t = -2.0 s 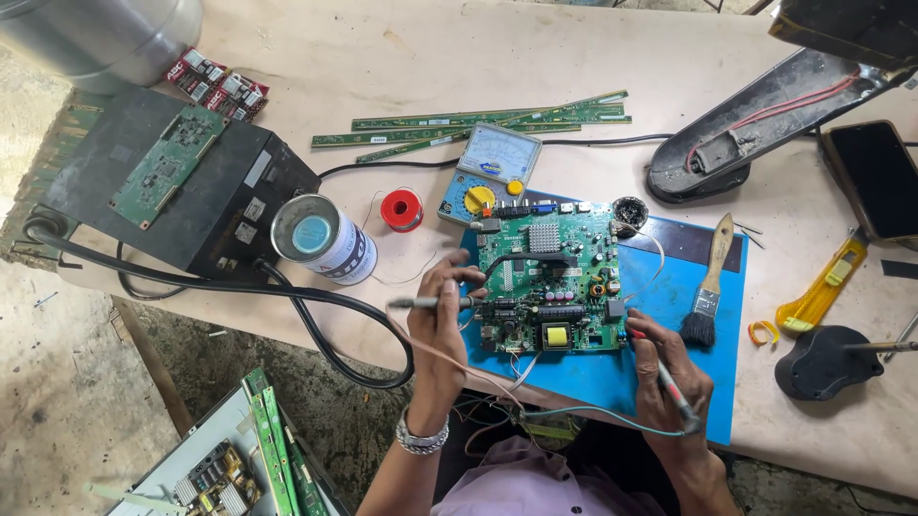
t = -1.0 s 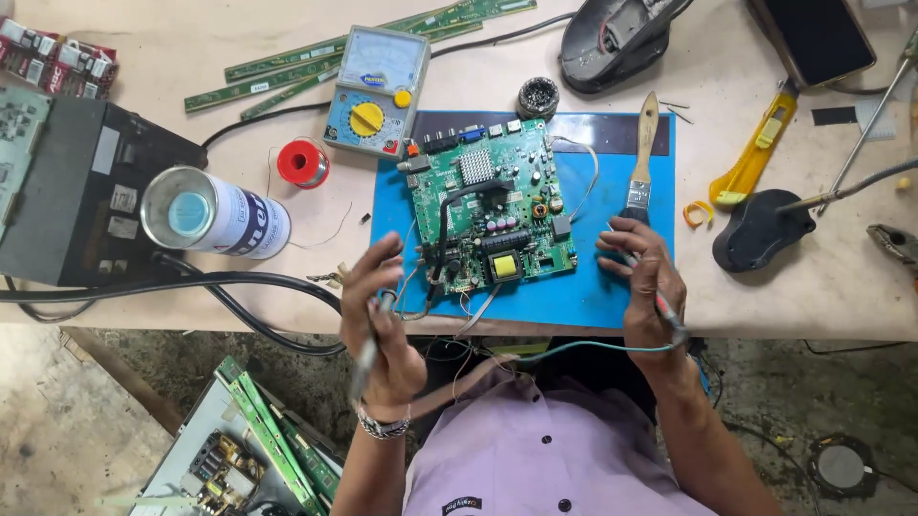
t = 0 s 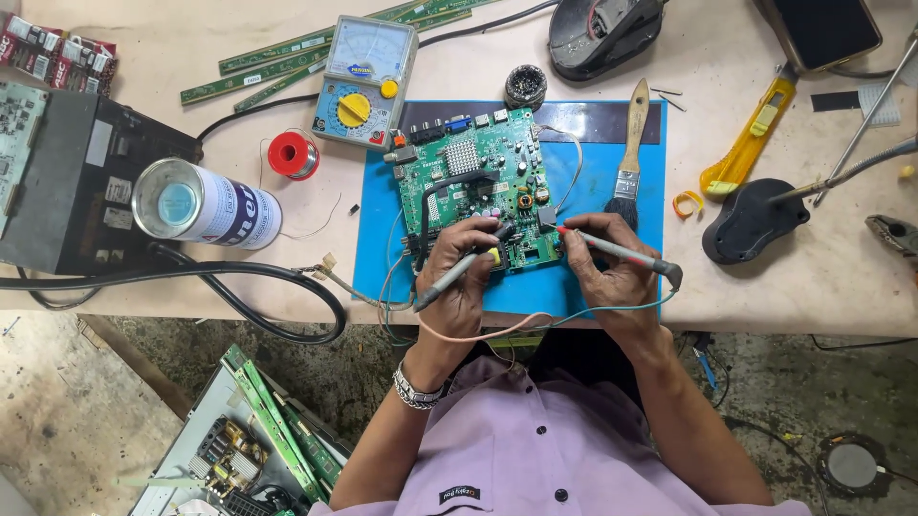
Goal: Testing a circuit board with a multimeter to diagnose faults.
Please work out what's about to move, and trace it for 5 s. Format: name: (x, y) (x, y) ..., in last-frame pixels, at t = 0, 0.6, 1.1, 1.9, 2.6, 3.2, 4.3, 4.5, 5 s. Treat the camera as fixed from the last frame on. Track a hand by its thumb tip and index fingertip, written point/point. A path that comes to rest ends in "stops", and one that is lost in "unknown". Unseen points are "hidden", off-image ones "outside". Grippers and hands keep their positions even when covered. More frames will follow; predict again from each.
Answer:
grey multimeter probe with black tip: (450, 277) (466, 267) (491, 233) (463, 255) (463, 274) (471, 268) (495, 240) stops
grey multimeter probe with red tip: (617, 251) (621, 257) (623, 259) (621, 258) (620, 259) (620, 259) (611, 267) (606, 270) (598, 273)
left hand: (487, 252)/(493, 242) (511, 250)/(507, 247) (535, 228)/(528, 221) (513, 243)/(509, 240) (511, 254)/(507, 251) (521, 250)/(517, 245) (539, 234)/(538, 227) (538, 236)/(537, 229) (531, 237)/(530, 232)
right hand: (569, 230)/(566, 219) (576, 233)/(572, 230) (578, 235)/(574, 231) (577, 237)/(574, 233) (576, 237)/(573, 233) (577, 238)/(574, 234) (561, 247)/(558, 241) (553, 251)/(551, 243) (545, 258)/(538, 252)

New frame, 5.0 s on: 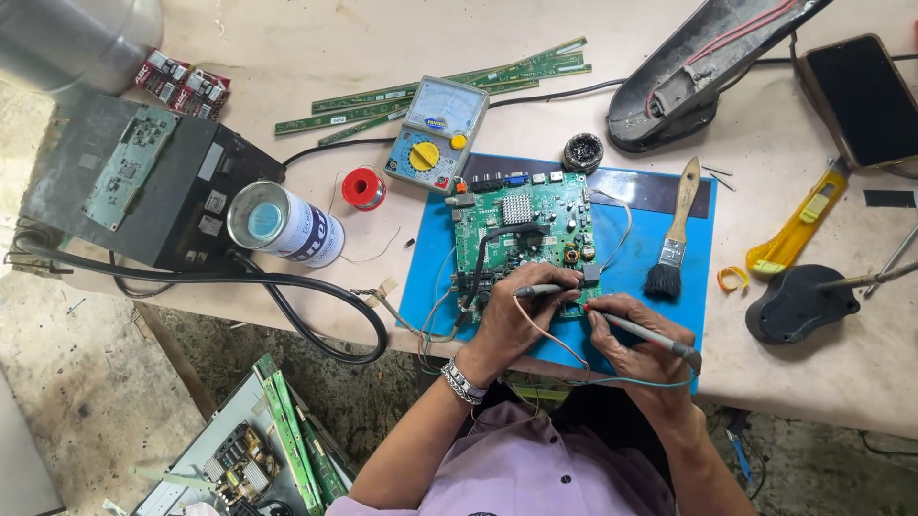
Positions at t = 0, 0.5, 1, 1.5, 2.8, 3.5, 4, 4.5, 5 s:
grey multimeter probe with black tip: (541, 290) (519, 306) (511, 314) stops
grey multimeter probe with red tip: (641, 333) (661, 329) (662, 328) (663, 328) (649, 320) stops
left hand: (579, 290)/(578, 285) (567, 301)/(565, 294) (557, 307)/(556, 302) stops
right hand: (590, 311)/(584, 305) (613, 301)/(607, 298) (614, 299)/(612, 296) (613, 300)/(614, 295) (601, 290)/(601, 283) (604, 294)/(606, 286) (602, 293)/(602, 285) stops

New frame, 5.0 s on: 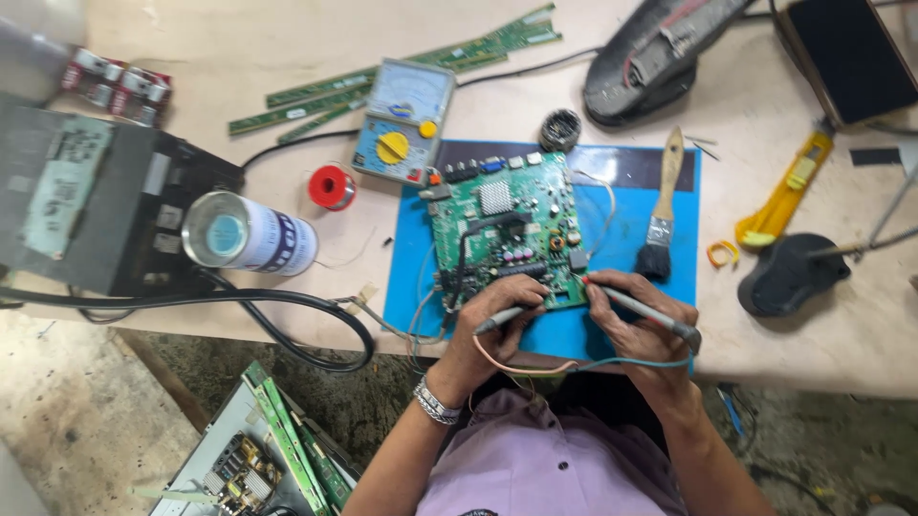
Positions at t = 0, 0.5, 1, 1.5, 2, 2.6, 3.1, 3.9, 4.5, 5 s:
grey multimeter probe with red tip: (640, 308) (636, 313) (640, 316) (640, 313) (639, 313) (609, 339) (611, 336) (636, 326) stops
right hand: (590, 286)/(587, 279) (586, 287)/(584, 280) (586, 290)/(587, 281) (588, 289)/(587, 281) (585, 289)/(586, 281) (561, 312)/(554, 300) (564, 308)/(558, 295) (590, 292)/(592, 285) (584, 290)/(583, 285) (580, 295)/(578, 290)

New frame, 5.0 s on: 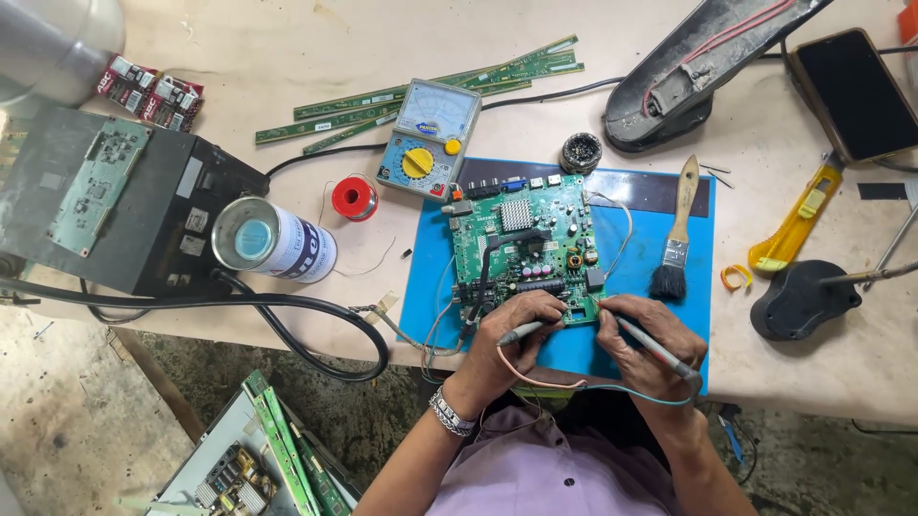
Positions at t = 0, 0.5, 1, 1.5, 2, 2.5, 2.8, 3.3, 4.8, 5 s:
grey multimeter probe with red tip: (650, 343) (648, 344) (649, 344) (652, 345) (656, 345) (655, 345) (657, 348) (654, 344) (632, 361) (617, 358)

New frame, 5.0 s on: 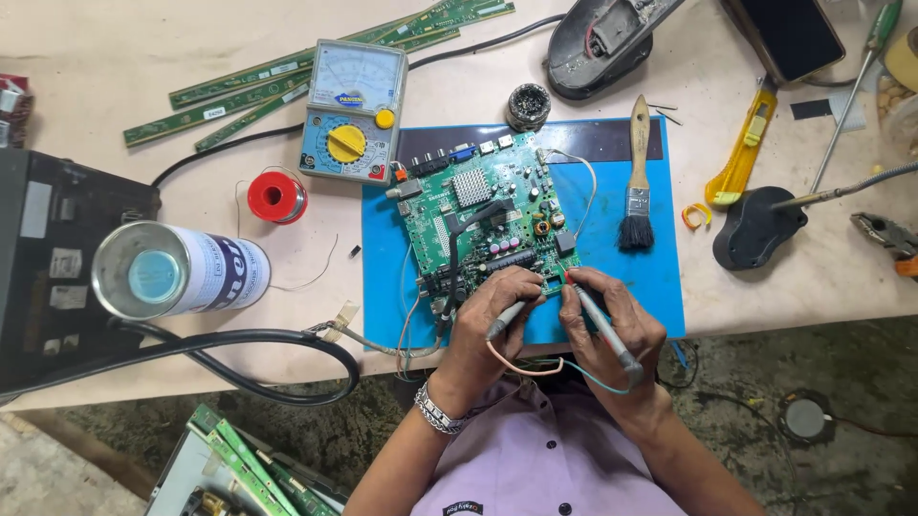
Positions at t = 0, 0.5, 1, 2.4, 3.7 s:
grey multimeter probe with black tip: (508, 315) (508, 316) (508, 319) (503, 315) (472, 507)
grey multimeter probe with red tip: (604, 325) (589, 321) (580, 323) (599, 325) (619, 307)
left hand: (545, 298)/(540, 296) (533, 297)/(534, 297) (527, 306)/(532, 300) (543, 298)/(539, 296) (531, 410)/(506, 365)
right hand: (567, 285)/(570, 274) (551, 282)/(558, 266) (546, 299)/(555, 281) (561, 287)/(566, 279) (578, 285)/(597, 255)

